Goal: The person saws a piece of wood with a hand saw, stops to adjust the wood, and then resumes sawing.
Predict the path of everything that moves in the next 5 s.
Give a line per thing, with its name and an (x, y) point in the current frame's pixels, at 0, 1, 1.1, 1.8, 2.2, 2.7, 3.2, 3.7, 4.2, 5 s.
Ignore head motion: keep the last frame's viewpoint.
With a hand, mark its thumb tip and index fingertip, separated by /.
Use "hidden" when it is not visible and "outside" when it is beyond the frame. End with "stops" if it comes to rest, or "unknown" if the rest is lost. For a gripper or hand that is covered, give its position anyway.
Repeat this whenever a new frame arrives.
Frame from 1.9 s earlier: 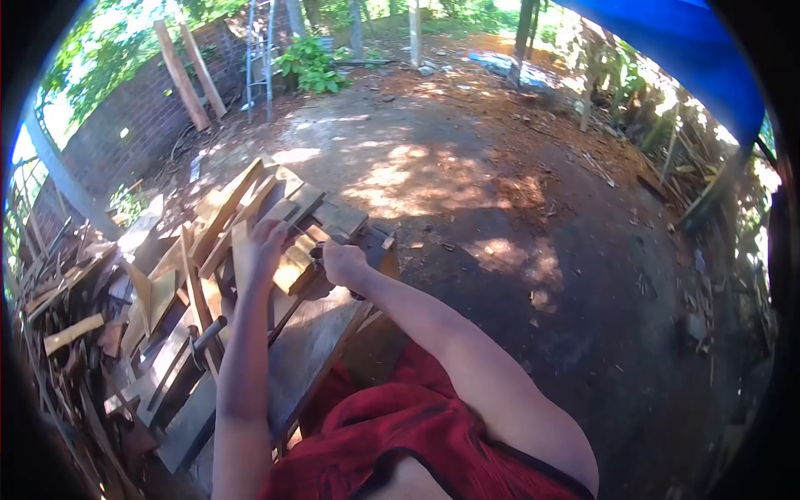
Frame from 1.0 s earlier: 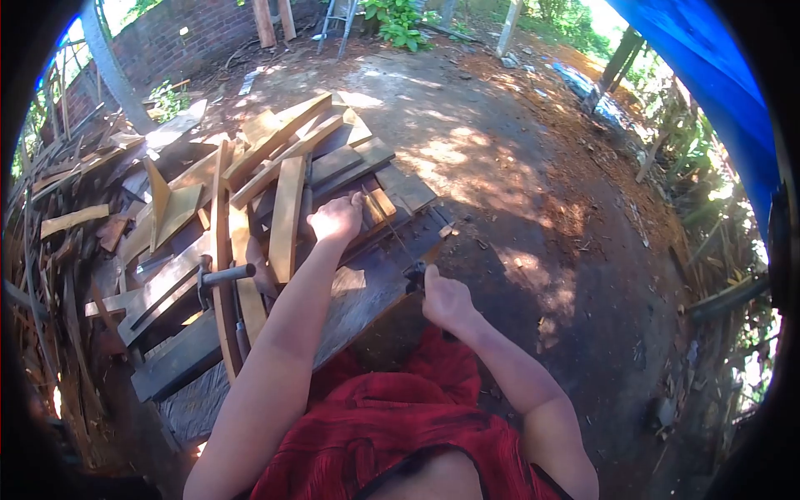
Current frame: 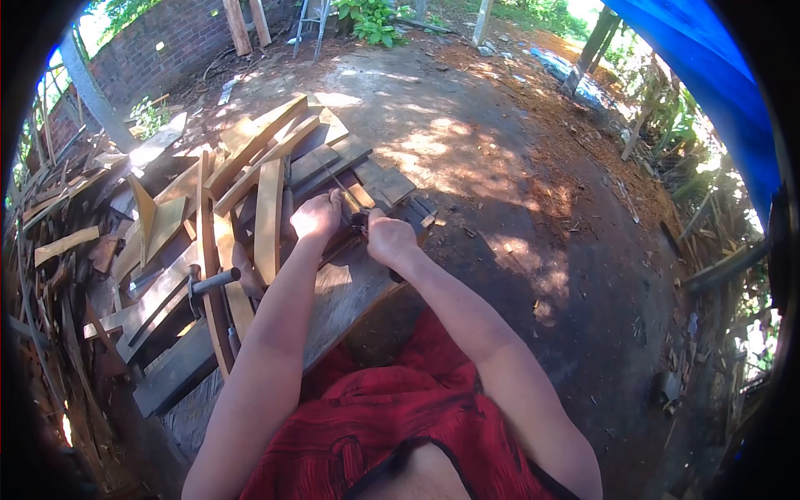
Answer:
hand saw with black handle: (350, 204) (367, 218) (345, 201) (352, 205) (367, 218) (387, 237) (386, 244) (373, 228) (354, 204) (387, 244)
right hand: (375, 235)/(378, 225) (398, 253)/(400, 239) (374, 231)/(376, 222) (374, 231)/(378, 223) (395, 252)/(398, 239) (417, 277)/(419, 263) (415, 285)/(419, 271) (404, 270)/(407, 256) (381, 241)/(384, 231) (419, 290)/(422, 277)

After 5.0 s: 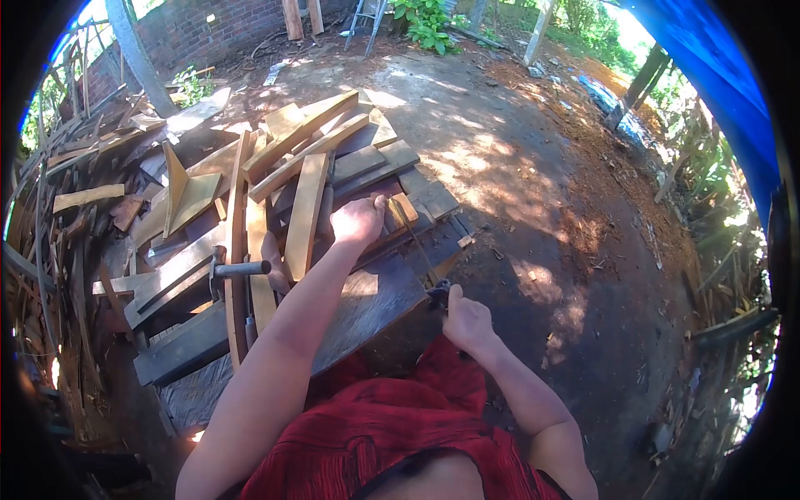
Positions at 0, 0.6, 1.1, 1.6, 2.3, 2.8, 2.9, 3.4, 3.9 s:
hand saw with black handle: (426, 261) (429, 261) (422, 258) (405, 226) (425, 260) (408, 231) (423, 259) (412, 238) (397, 213)
right hand: (450, 313)/(455, 300) (453, 314)/(458, 299) (445, 309)/(451, 294) (427, 267)/(432, 257) (448, 309)/(452, 293) (432, 278)/(437, 264) (447, 309)/(452, 295) (434, 285)/(441, 272) (420, 257)/(425, 246)

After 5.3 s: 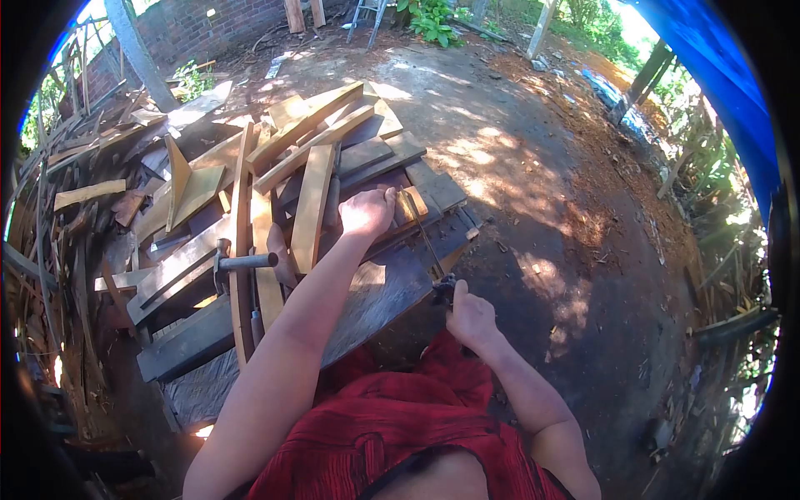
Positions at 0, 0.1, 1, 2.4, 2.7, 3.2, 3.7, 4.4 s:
hand saw with black handle: (434, 256) (424, 238) (415, 218) (434, 255) (406, 205) (405, 205) (418, 223) (408, 207)
right hand: (451, 304)/(458, 290) (445, 286)/(452, 271) (436, 264)/(441, 252) (454, 306)/(460, 290) (422, 245)/(430, 232) (423, 242)/(429, 232) (439, 266)/(444, 253) (427, 245)/(432, 235)

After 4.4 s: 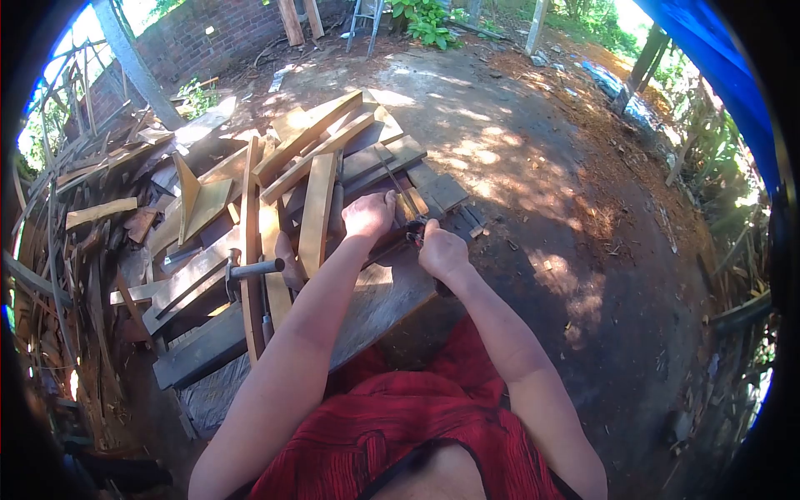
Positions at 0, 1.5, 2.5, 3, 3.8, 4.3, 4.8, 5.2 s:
hand saw with black handle: (408, 209) (434, 251) (418, 222) (406, 209) (437, 253) (430, 242) (419, 226) (404, 205)
right hand: (428, 244)/(433, 234) (454, 298)/(459, 283) (441, 264)/(445, 251) (426, 242)/(430, 233) (458, 299)/(465, 283) (452, 290)/(457, 274) (440, 270)/(446, 256) (427, 240)/(430, 230)

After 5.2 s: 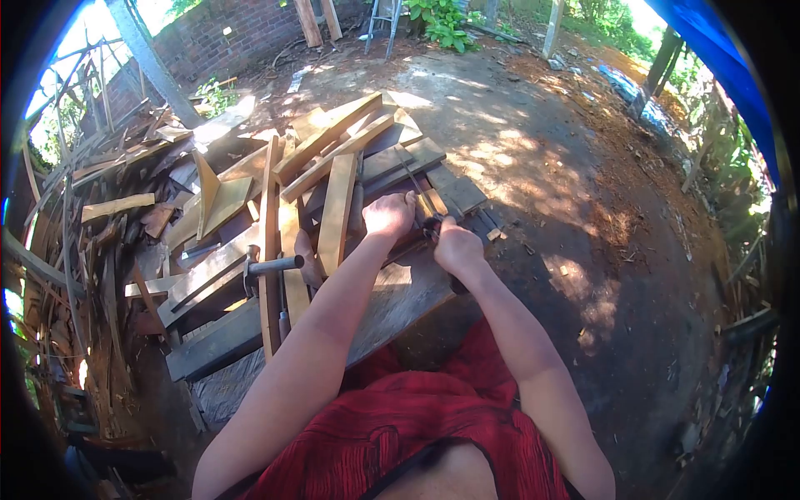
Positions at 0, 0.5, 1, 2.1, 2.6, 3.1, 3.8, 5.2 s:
hand saw with black handle: (424, 206) (438, 223) (456, 250) (454, 256) (443, 236) (431, 214) (448, 242) (442, 232)
right hand: (445, 241)/(449, 232) (460, 265)/(465, 253) (475, 297)/(481, 283) (471, 302)/(477, 285) (463, 284)/(469, 269) (450, 251)/(455, 242) (464, 288)/(472, 273) (462, 276)/(468, 264)

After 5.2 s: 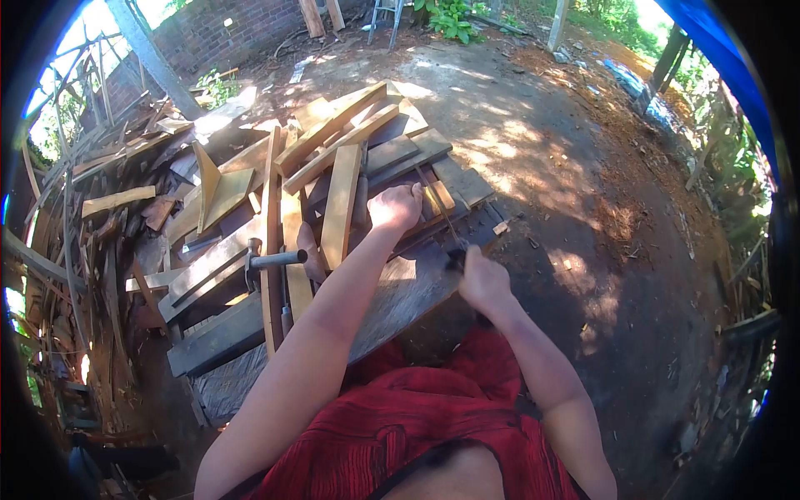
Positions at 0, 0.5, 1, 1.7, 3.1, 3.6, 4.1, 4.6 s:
hand saw with black handle: (449, 226) (460, 247) (461, 250) (464, 253) (437, 206) (453, 235) (460, 254) (451, 234)
right hand: (469, 271)/(475, 259) (478, 297)/(485, 282) (478, 302)/(486, 283) (481, 306)/(489, 288) (457, 247)/(463, 236) (473, 283)/(478, 270) (479, 307)/(487, 291) (466, 283)/(474, 266)

